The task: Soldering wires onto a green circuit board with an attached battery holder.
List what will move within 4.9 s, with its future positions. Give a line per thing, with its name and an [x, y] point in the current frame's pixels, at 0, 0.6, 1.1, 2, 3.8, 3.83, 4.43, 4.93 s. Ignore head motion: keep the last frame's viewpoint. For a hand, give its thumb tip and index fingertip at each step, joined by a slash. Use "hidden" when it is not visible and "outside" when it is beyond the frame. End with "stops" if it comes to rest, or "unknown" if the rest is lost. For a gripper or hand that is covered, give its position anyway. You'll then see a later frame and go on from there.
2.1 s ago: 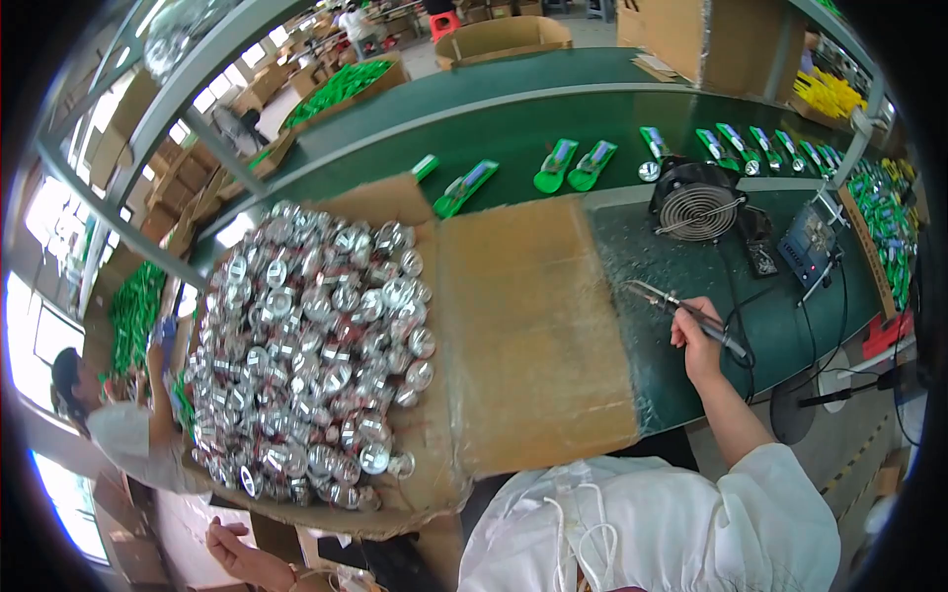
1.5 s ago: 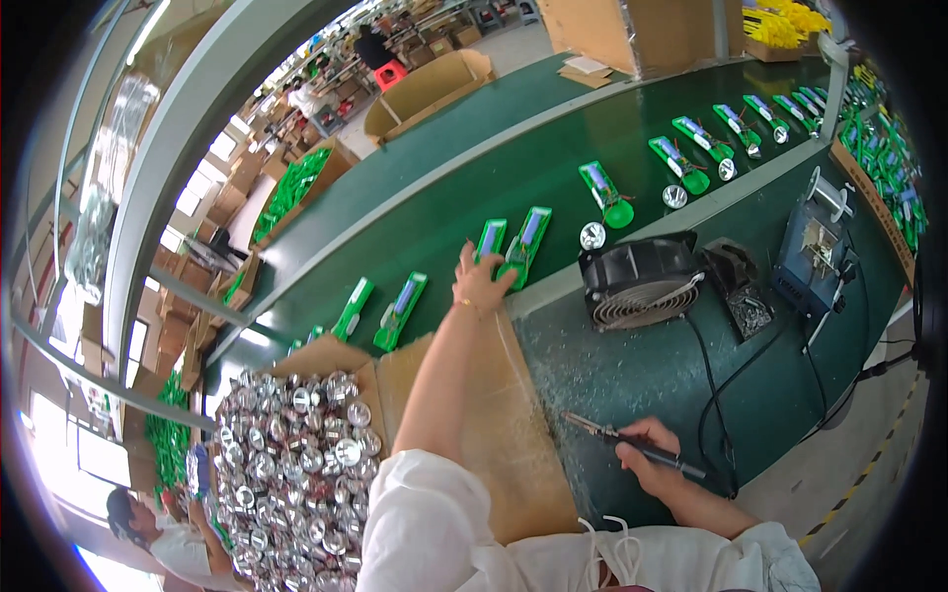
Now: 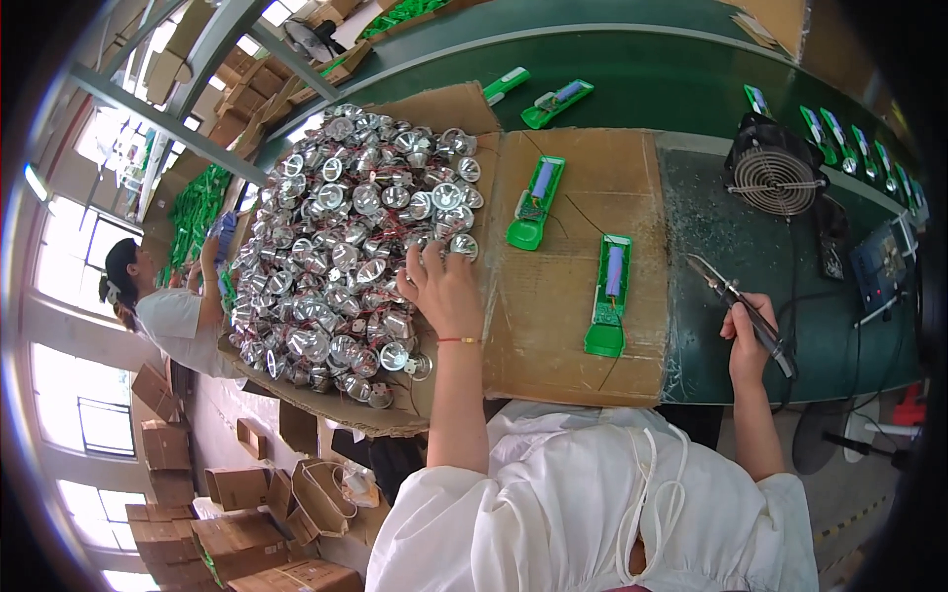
soldering iron: [748, 314] [690, 376] [688, 374] [712, 375] [720, 347] [725, 346] [739, 338] [742, 337]
green housing with battery and circuit board: [609, 295] [609, 295] [609, 295] [609, 295] [616, 292] [619, 286] [684, 105] [684, 105]
green housing with battery and circuit board: [535, 201] [535, 201] [535, 201] [535, 201] [535, 201] [535, 201] [539, 201] [613, 291]
silver reflector with wires: hidden hidden hidden hidden [587, 371] [588, 368] [651, 112] [651, 112]
left hand: [467, 260]/[463, 261] [589, 335]/[583, 336] [600, 333]/[593, 337] [583, 365]/[590, 347] [598, 339]/[585, 342] [604, 325]/[591, 329] [554, 201]/[545, 159] [518, 277]/[495, 251]
right hand: [740, 300]/[737, 299] [670, 371]/[683, 364] [668, 368]/[681, 365] [695, 365]/[704, 363] [711, 340]/[718, 341] [715, 338]/[723, 340] [722, 323]/[729, 325] [737, 329]/[740, 332]

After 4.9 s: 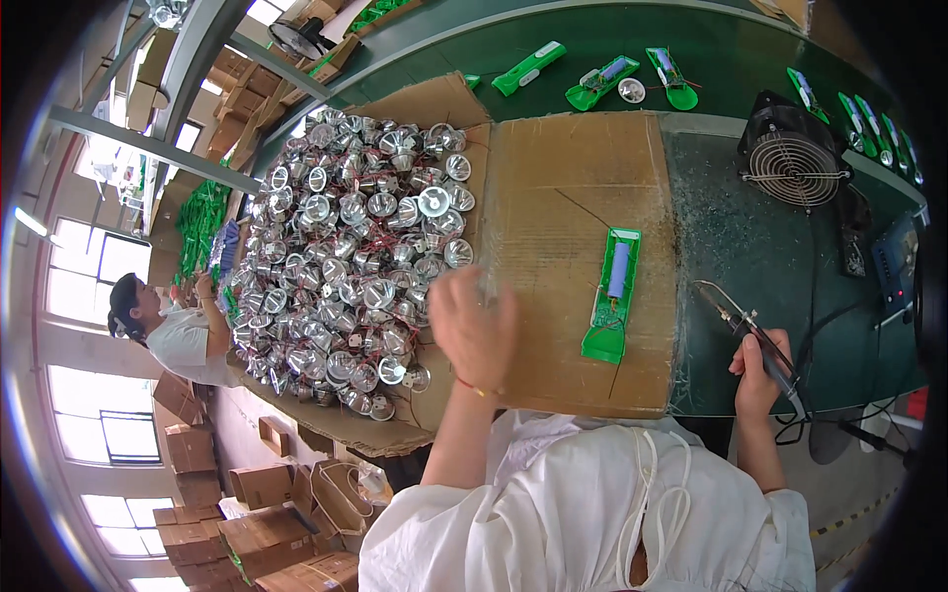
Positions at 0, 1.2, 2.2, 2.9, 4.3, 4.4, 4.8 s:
soldering iron: [755, 340] [690, 372] [698, 376] [713, 374] [720, 334] [723, 335] [740, 338]
green housing with battery and circuit board: [612, 295] [612, 295] [612, 295] [613, 293] [726, 77] stops
green housing with battery and circuit board: [601, 81] [601, 81] [601, 81] [601, 81] [601, 81] [676, 71] [647, 204]
silver reflector with wires: hidden [578, 371] [576, 376] [573, 374] [701, 93] stops
left hand: [510, 284]/[482, 259] [592, 326]/[583, 332] [598, 332]/[591, 332] [596, 330]/[588, 332] [659, 78]/[648, 35] [646, 104]/[644, 62] [624, 239]/[615, 186]
right hand: [751, 332]/[753, 334] [667, 364]/[680, 363] [679, 366]/[690, 369] [693, 360]/[703, 360] [704, 317]/[708, 314] [705, 317]/[708, 313] [725, 318]/[728, 321]

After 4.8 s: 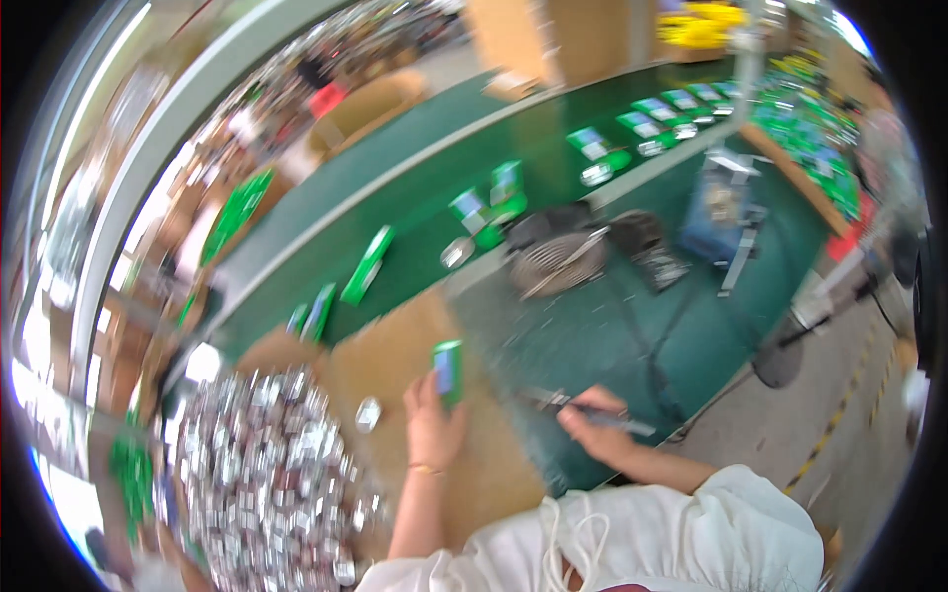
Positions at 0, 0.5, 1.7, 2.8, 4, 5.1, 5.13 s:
soldering iron: [590, 413] [598, 394] [571, 477] [583, 468] [572, 465] [492, 465] [493, 464]
green housing with battery and circuit board: [447, 376] [474, 448] stops
silver reflector with wires: [367, 414] [364, 414] hidden hidden [472, 515] stops
left hand: [457, 400]/[430, 365] [387, 421]/[371, 403] [483, 476]/[480, 477] [480, 485]/[474, 480] [477, 475]/[474, 480] [470, 475]/[469, 468] [470, 476]/[469, 467]
right hand: [566, 409]/[572, 408] [584, 391]/[590, 386] [545, 480]/[559, 472] [555, 471]/[568, 464] [551, 468]/[563, 460] [486, 468]/[474, 450] [485, 469]/[473, 450]

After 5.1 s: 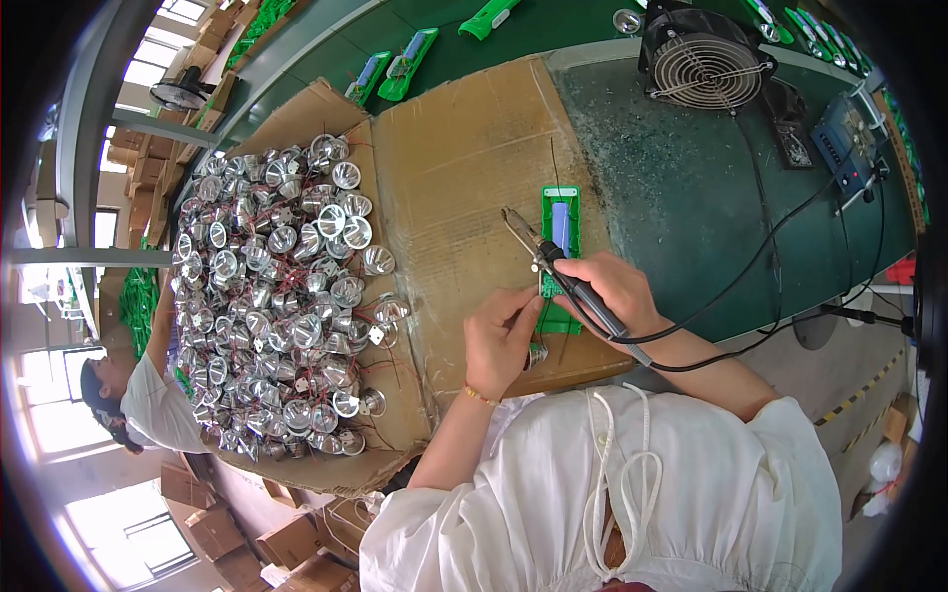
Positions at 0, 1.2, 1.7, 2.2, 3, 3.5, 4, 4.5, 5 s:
soldering iron: [578, 290] [673, 259] [667, 245] [668, 242] [675, 247] [686, 287] [654, 278] [651, 272] [665, 271]
green housing with battery and circuit board: [560, 258] outside stops
green housing with battery and circuit board: [489, 16] [505, 6] [532, 118] [533, 226] stops
silver reflector with wires: [535, 354] [613, 31] stops
silver reflector with wires: hidden hidden hidden hidden [447, 308] [518, 332] hidden hidden hidden
left hand: [536, 299]/[536, 288] [504, 7]/[498, 6] [507, 90]/[498, 87] [383, 251]/[340, 243] [439, 281]/[427, 264] [507, 290]/[505, 290] [526, 274]/[521, 272] stops
right hand: [561, 294]/[561, 264] [652, 257]/[669, 239] [650, 232]/[650, 219] [648, 226]/[651, 213] [656, 230]/[657, 220] [659, 283]/[667, 266] [623, 278]/[634, 269] [617, 265]/[628, 261] [636, 263]/[643, 257]

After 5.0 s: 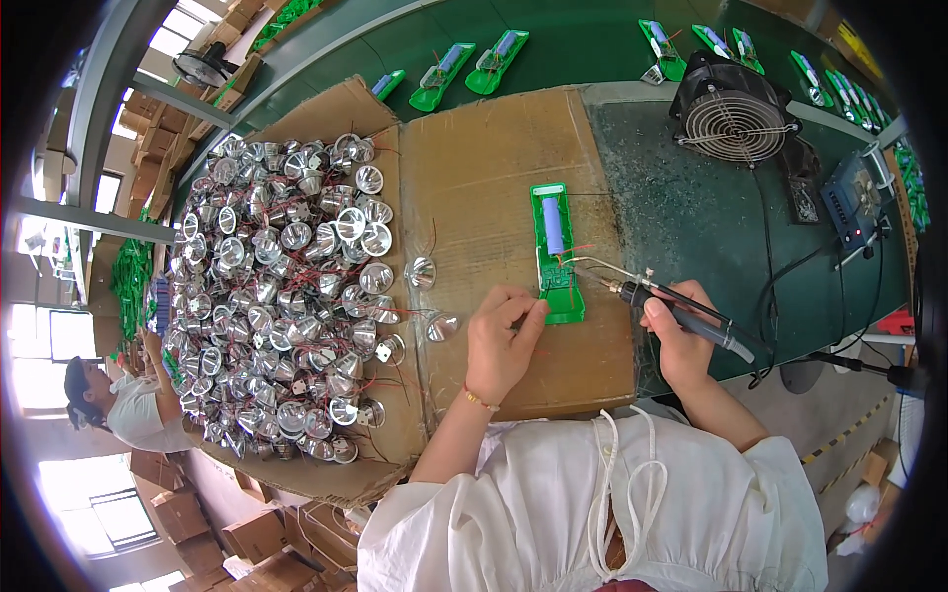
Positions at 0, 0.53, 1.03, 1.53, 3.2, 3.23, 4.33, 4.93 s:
soldering iron: [674, 311] [684, 322] [672, 328] [667, 327] [698, 315] [703, 315] [682, 296] [681, 281]
green housing with battery and circuit board: [557, 253] [557, 253] [557, 253] [557, 253] [562, 248] [562, 250] [644, 40] [644, 40]
green housing with battery and circuit board: [496, 61] [496, 61] [496, 61] [496, 61] [496, 61] [496, 61] [526, 187] [518, 263]
left hand: [541, 303]/[537, 304] [513, 342]/[518, 326] [547, 308]/[541, 303] [549, 297]/[541, 299] [539, 311]/[535, 300] [535, 316]/[532, 301] [516, 225]/[503, 210] [455, 288]/[443, 269]
right hand: [648, 301]/[654, 296] [659, 314]/[664, 307] [649, 320]/[658, 313] [637, 318]/[646, 316] [678, 303]/[686, 300] [683, 301]/[691, 298] [660, 282]/[659, 279] [659, 267]/[661, 268]

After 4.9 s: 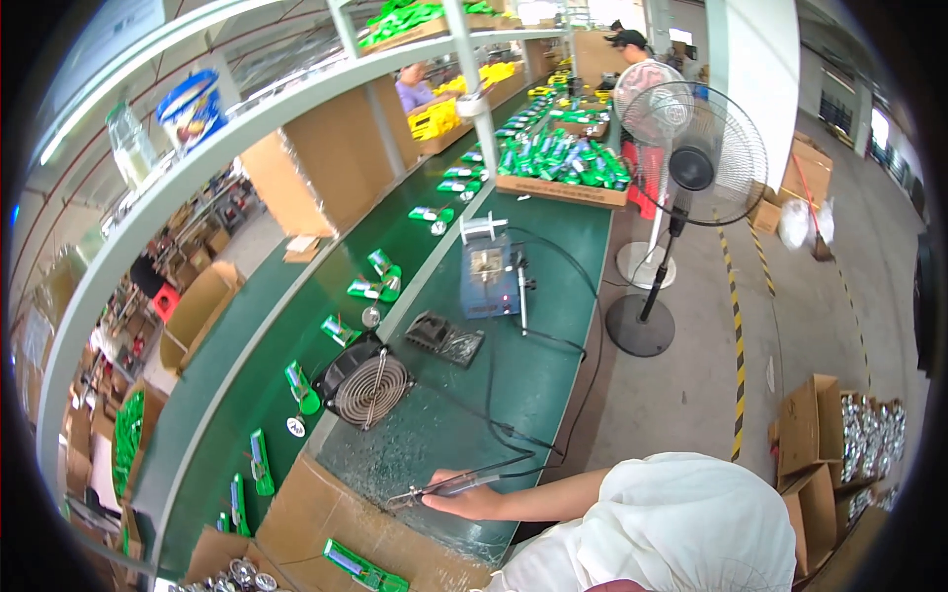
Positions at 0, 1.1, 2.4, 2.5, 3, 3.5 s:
soldering iron: [447, 487] [459, 509] [439, 534] stops
left hand: outside outside [394, 584]/[392, 589] stops
right hand: [425, 499]/[432, 495] [427, 526]/[435, 527] [425, 549]/[430, 539] stops

